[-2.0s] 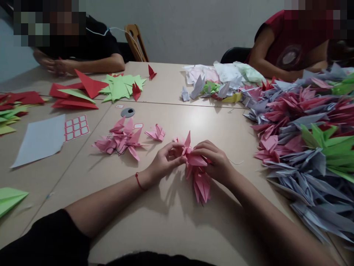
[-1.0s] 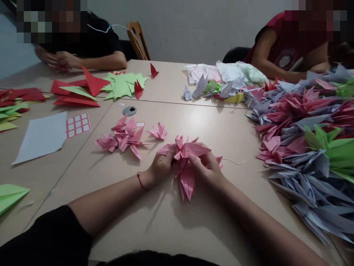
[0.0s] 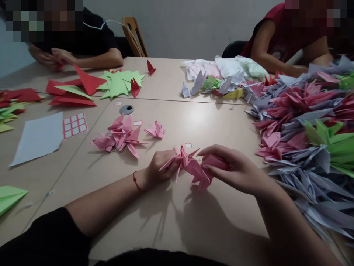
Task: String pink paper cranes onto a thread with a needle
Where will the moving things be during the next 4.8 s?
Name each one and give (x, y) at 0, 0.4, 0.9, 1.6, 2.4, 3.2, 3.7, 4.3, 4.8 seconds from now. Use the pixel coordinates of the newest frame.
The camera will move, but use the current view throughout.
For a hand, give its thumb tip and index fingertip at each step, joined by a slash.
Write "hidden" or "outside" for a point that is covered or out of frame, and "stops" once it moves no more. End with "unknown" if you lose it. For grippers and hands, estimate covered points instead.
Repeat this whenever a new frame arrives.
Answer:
string of pink paper cranes on white thread: (192, 164) (195, 165) (196, 164) (193, 165) (194, 156) (197, 157) (190, 160) stops
left hand: (181, 160)/(176, 170) (180, 158)/(177, 167) (181, 158)/(176, 170) (178, 149)/(176, 162) (182, 145)/(174, 161) (184, 168)/(191, 162) (184, 154)/(187, 166) (186, 153)/(186, 169) (183, 152)/(183, 168)
right hand: (205, 166)/(197, 159) (207, 178)/(198, 164) (208, 166)/(206, 152) (215, 180)/(214, 165) (215, 145)/(224, 138) (205, 155)/(194, 154) (193, 157)/(189, 168) (191, 155)/(189, 169) (189, 154)/(187, 167)

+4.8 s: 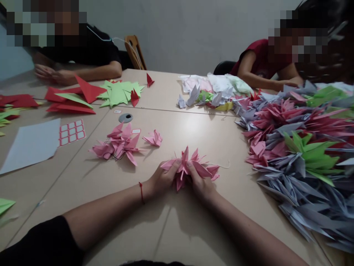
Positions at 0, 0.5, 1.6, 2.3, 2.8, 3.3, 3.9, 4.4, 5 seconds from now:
string of pink paper cranes on white thread: (188, 167) (188, 167) (188, 168) (188, 170) (189, 168) (189, 169) (192, 165) (184, 160) (182, 155)
left hand: (181, 159)/(181, 174) (183, 163)/(183, 174) (182, 163)/(181, 176) (181, 162)/(178, 177) (185, 165)/(183, 177) (181, 163)/(179, 176) (188, 182)/(184, 174) (175, 154)/(172, 162) (171, 147)/(168, 149)
right hand: (187, 161)/(185, 174) (185, 166)/(181, 175) (187, 164)/(182, 177) (187, 170)/(180, 177) (192, 165)/(189, 177) (191, 165)/(186, 176) (188, 167)/(180, 165) (197, 162)/(196, 156) (198, 156)/(197, 158)

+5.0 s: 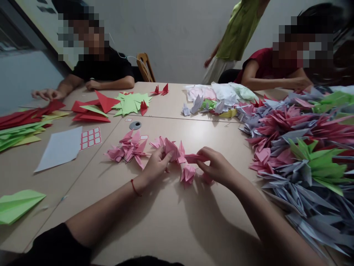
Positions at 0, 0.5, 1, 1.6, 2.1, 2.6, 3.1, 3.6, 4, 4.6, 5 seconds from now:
string of pink paper cranes on white thread: (185, 160) (192, 167) (191, 168) (191, 166) (191, 166) (191, 166) (191, 166) (191, 166) (187, 159) stops
single pink paper crane: (158, 143) (158, 143) (158, 143) (158, 143) (158, 143) (158, 143) (158, 143) (158, 143) (158, 143) (158, 146) (165, 162)
bunch of pink paper cranes on dark thread: (128, 149) (128, 149) (128, 149) (128, 149) (128, 149) (126, 150) (120, 150) stops
thin metal needle: hidden hidden hidden hidden hidden (221, 137) (151, 179) (143, 177) (139, 177) (141, 178) (142, 179)
left hand: (174, 152)/(172, 154) (179, 156)/(181, 155) (174, 158)/(180, 153) (165, 158)/(173, 152) (131, 132)/(136, 130) (126, 147)/(128, 144) (137, 164)/(141, 173) (149, 177)/(149, 189) (143, 178)/(144, 188) (145, 178)/(146, 188) (144, 179)/(149, 185)
right hand: (199, 161)/(198, 162) (221, 135)/(218, 134) (217, 132)/(216, 128) (215, 145)/(211, 146) (214, 142)/(217, 144) (218, 141)/(219, 145) (154, 186)/(155, 198) (159, 150)/(158, 150) (173, 173)/(166, 166) (158, 155)/(161, 136) (161, 172)/(163, 155)

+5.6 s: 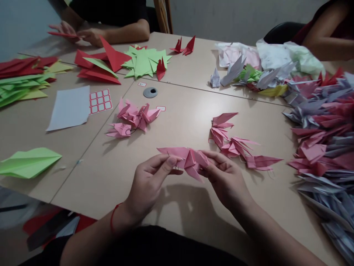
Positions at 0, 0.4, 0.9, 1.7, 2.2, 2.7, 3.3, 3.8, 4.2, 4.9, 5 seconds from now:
single pink paper crane: (187, 160) (193, 175) (199, 171) (196, 176) (191, 171) (182, 181) (186, 176) (182, 177) (184, 173) (179, 174) (179, 174)
thin metal needle: (164, 162) (166, 164) (168, 167) (176, 176) (175, 168) (170, 171) (172, 165) (170, 163) (164, 159) (155, 163) (155, 163)
left hand: (174, 160)/(180, 161) (181, 202)/(189, 203) (154, 172)/(167, 163) (169, 177)/(177, 174) (169, 171)/(173, 168) (171, 165)/(167, 162) (173, 164)/(168, 160) (174, 162)/(168, 159) (168, 160)/(164, 157) (147, 148)/(148, 147) (138, 137)/(139, 137)
right hand: (202, 160)/(200, 152) (208, 166)/(211, 170) (211, 161)/(215, 166) (210, 169)/(207, 174) (204, 166)/(198, 166) (192, 164)/(182, 167) (190, 164)/(188, 169) (188, 166)/(188, 172) (188, 162)/(185, 167) (183, 142)/(179, 138) (170, 135)/(166, 131)

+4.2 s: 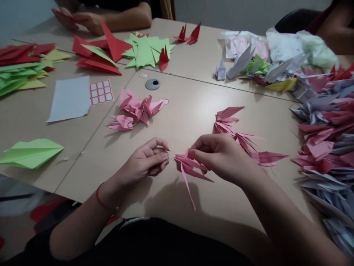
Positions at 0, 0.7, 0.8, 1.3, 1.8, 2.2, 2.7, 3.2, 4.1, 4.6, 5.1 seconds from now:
bunch of pink paper cranes on dark thread: (136, 111) (136, 111) (136, 111) (134, 118) (149, 127) (148, 125) (137, 122) (141, 126) (141, 128) (144, 129) (146, 127)
thin metal needle: (168, 152) (159, 156) (159, 156) (159, 156) (159, 156) (159, 156) (159, 156) (159, 156) (159, 156) (182, 159) (206, 163)
left hand: (172, 153)/(168, 151) (150, 141)/(151, 140) (141, 130)/(141, 130) (126, 130)/(130, 131) (135, 133)/(138, 133) (136, 136)/(135, 137) (148, 152)/(152, 158) (152, 151)/(152, 157) (159, 160)/(162, 165) (131, 146)/(133, 148) (185, 165)/(188, 172)
right hand: (192, 156)/(189, 161) (186, 136)/(182, 132) (174, 128)/(170, 124) (161, 118)/(155, 114) (188, 134)/(181, 136) (188, 130)/(183, 134) (165, 159)/(159, 138) (176, 151)/(177, 155) (174, 156)/(169, 154) (167, 154)/(165, 156) (200, 162)/(192, 168)

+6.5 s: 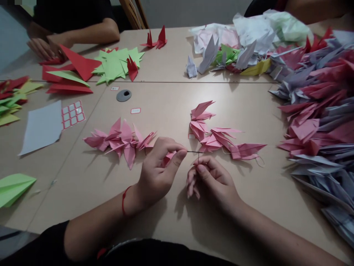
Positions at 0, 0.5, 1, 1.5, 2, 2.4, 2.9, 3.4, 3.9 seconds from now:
thin metal needle: (199, 157) (195, 166) (199, 165) (194, 166) (195, 164) (197, 163) (195, 164) (194, 164) (192, 163)
left hand: (184, 154)/(188, 155) (191, 165)/(193, 168) (190, 168)/(189, 173) (191, 173)/(189, 179) (190, 172)/(194, 173) (195, 184)/(195, 175) (187, 168)/(188, 172) (188, 166)/(186, 168) (187, 163)/(186, 166)
right hand: (197, 164)/(193, 166) (194, 169)/(193, 175) (191, 175)/(192, 178) (192, 173)/(192, 177) (192, 173)/(194, 178) (194, 170)/(194, 175) (198, 171)/(192, 169) (199, 172)/(197, 183) (200, 178)/(200, 194)

